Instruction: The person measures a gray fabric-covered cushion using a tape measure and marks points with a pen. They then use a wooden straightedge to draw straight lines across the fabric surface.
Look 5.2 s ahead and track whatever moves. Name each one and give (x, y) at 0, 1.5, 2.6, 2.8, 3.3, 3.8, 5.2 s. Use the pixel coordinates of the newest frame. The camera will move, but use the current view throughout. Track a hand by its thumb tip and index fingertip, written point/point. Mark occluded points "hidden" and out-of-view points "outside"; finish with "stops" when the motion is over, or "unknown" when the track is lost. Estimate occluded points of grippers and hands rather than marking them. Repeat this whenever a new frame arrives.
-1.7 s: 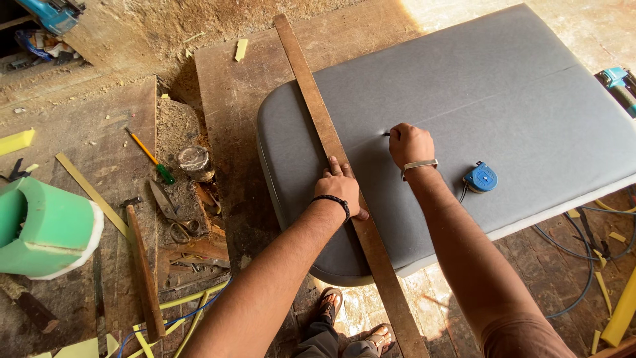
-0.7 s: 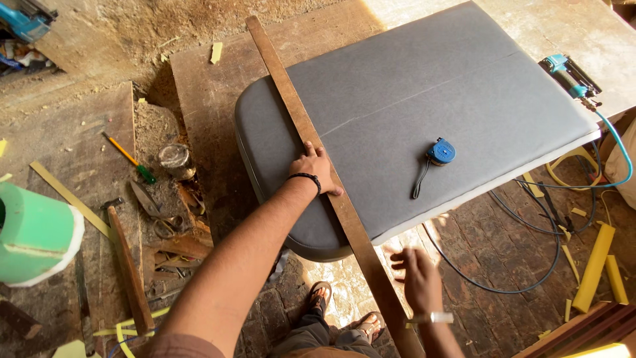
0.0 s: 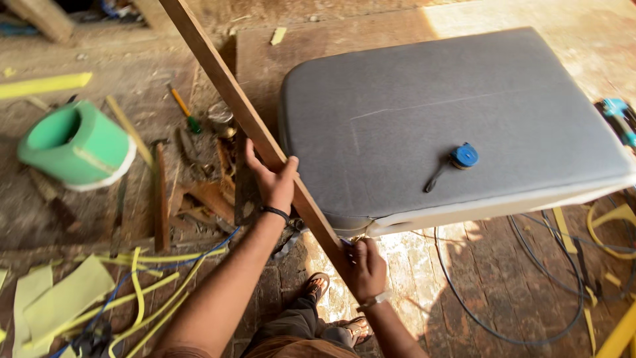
long wooden straightedge: (272, 156) outside (17, 192) stops
dark blue pen: (350, 244) (232, 240) (259, 230) (305, 234) (408, 246) (378, 158) (383, 129)
left hand: (293, 160)/(247, 140) (25, 197)/(0, 171) (165, 205)/(166, 197) (207, 203)/(209, 196) (330, 202)/(324, 176) (344, 120)/(336, 98) (345, 101)/(341, 85)
right hand: (360, 243)/(350, 244) (235, 233)/(235, 246) (265, 232)/(265, 227) (309, 240)/(312, 237) (413, 250)/(411, 246) (376, 155)/(375, 157) (381, 126)/(383, 128)

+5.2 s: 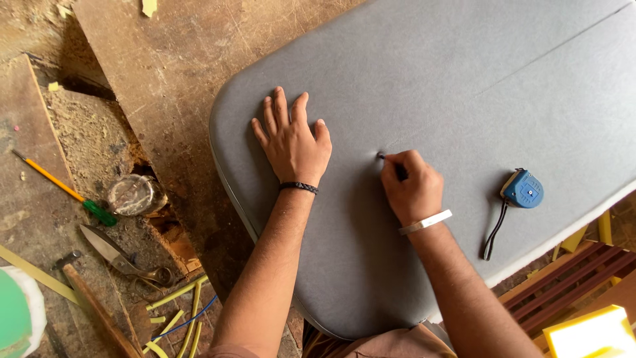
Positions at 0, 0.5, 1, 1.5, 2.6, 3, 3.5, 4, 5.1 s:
dark blue pen: (393, 163) (393, 162) (368, 177) (371, 185) (443, 173) (414, 145) (414, 139) (443, 121) (520, 72)
left hand: (317, 123)/(301, 96) (316, 120)/(300, 95) (314, 116)/(300, 90) (314, 159)/(308, 136) (319, 157)/(281, 135) (328, 129)/(291, 100) (341, 103)/(306, 71) (341, 104)/(304, 71) (400, 63)/(365, 34)
right hand: (387, 159)/(392, 162) (387, 158)/(391, 156) (364, 180)/(369, 177) (366, 189)/(370, 186) (434, 167)/(435, 170) (408, 142)/(403, 141) (408, 136)/(409, 133) (438, 120)/(436, 121) (516, 72)/(510, 74)

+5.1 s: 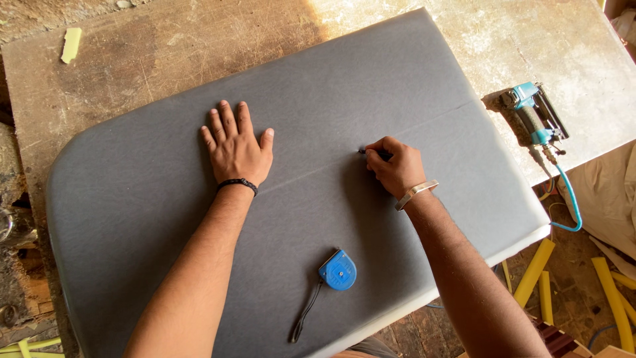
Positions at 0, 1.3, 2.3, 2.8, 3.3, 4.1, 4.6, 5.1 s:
dark blue pen: (375, 152) (496, 103) (440, 124) (416, 138) (377, 154) (314, 178) (255, 204) (208, 224)
left hand: (269, 131)/(238, 103) (270, 135)/(238, 99) (271, 134)/(240, 98) (274, 132)/(242, 97) (280, 134)/(247, 96) (180, 149)/(165, 127) (187, 147)/(175, 128) (191, 146)/(181, 128)
right hand: (368, 152)/(369, 153) (494, 99)/(490, 99) (437, 121)/(432, 122) (413, 138)/(410, 138) (373, 150)/(372, 150) (309, 177)/(308, 178) (249, 202)/(247, 202) (200, 225)/(202, 224)

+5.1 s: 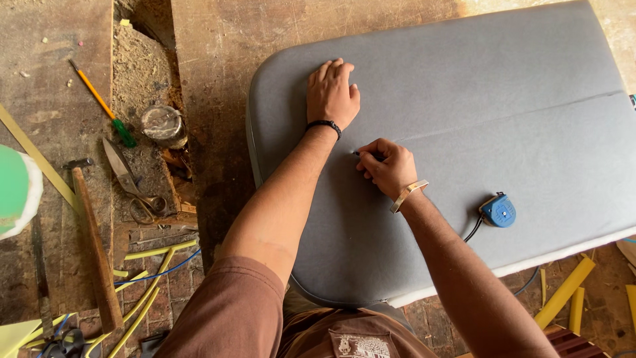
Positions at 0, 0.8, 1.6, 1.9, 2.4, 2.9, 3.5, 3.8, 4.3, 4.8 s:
dark blue pen: (369, 155) (391, 161) (482, 186) (422, 216) (209, 328) (172, 308) (73, 261) (43, 263) (8, 285) outside
blue tape measure: (499, 211) (499, 211) (478, 220) (422, 269) outside outside (65, 316) (28, 326) (0, 355) outside
left hand: (352, 85)/(348, 67) (340, 94)/(341, 77) (340, 211)/(342, 201) (368, 244)/(375, 229) outside/(185, 325) (87, 356)/(97, 326) (70, 294)/(90, 291) (41, 295)/(65, 284) (30, 311)/(58, 300) outside/(16, 310)
right hand: (363, 154)/(361, 155) (388, 156)/(382, 156) (452, 227)/(456, 191) (401, 273)/(399, 228) outside/(188, 347) (172, 319)/(161, 300) (76, 289)/(60, 280) (56, 291)/(33, 284) (33, 308)/(12, 307) outside

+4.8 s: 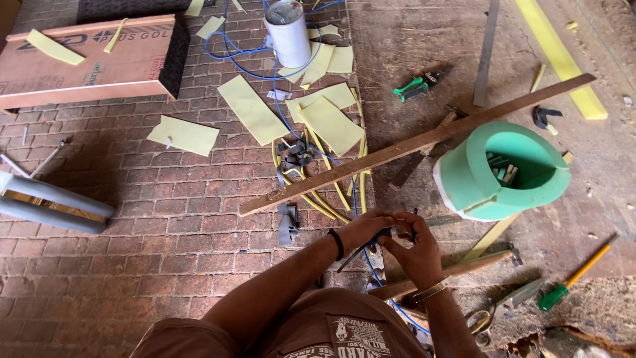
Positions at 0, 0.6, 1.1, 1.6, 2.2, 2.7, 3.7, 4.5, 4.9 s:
dark blue pen: (414, 223) (405, 216) (412, 224) (409, 226) (432, 231) (447, 235) (442, 244) (368, 202) (405, 205)
blue tape measure: (382, 236) (382, 229) (388, 231) (388, 232) (426, 231) (425, 235) hidden (425, 232) (425, 232)
left hand: (391, 219)/(392, 222) (387, 210)/(387, 212) (394, 213)/(397, 219) (390, 215)/(395, 219) (384, 224)/(384, 227) (377, 236)/(378, 241) (396, 236)/(405, 232) (348, 173)/(350, 203) (380, 189)/(392, 200)
right hand: (381, 241)/(395, 218) (366, 242)/(391, 202) (373, 245)/(399, 207) (372, 246)/(394, 210) (409, 237)/(427, 214) (415, 235)/(431, 224) (477, 256)/(442, 217) (388, 219)/(374, 179) (439, 222)/(408, 181)

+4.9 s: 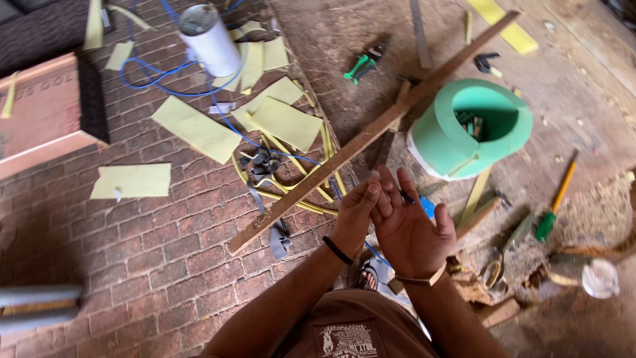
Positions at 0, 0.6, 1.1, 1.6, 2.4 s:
dark blue pen: (406, 197) (376, 192) (374, 217) (410, 193) (411, 188)
left hand: (372, 185)/(386, 191) (327, 196)/(344, 196) (324, 196)/(346, 210) (361, 206)/(377, 208) (331, 226)/(342, 230)
right hand: (448, 206)/(401, 171) (392, 211)/(365, 161) (385, 250)/(367, 176) (452, 201)/(400, 165) (389, 208)/(402, 189)

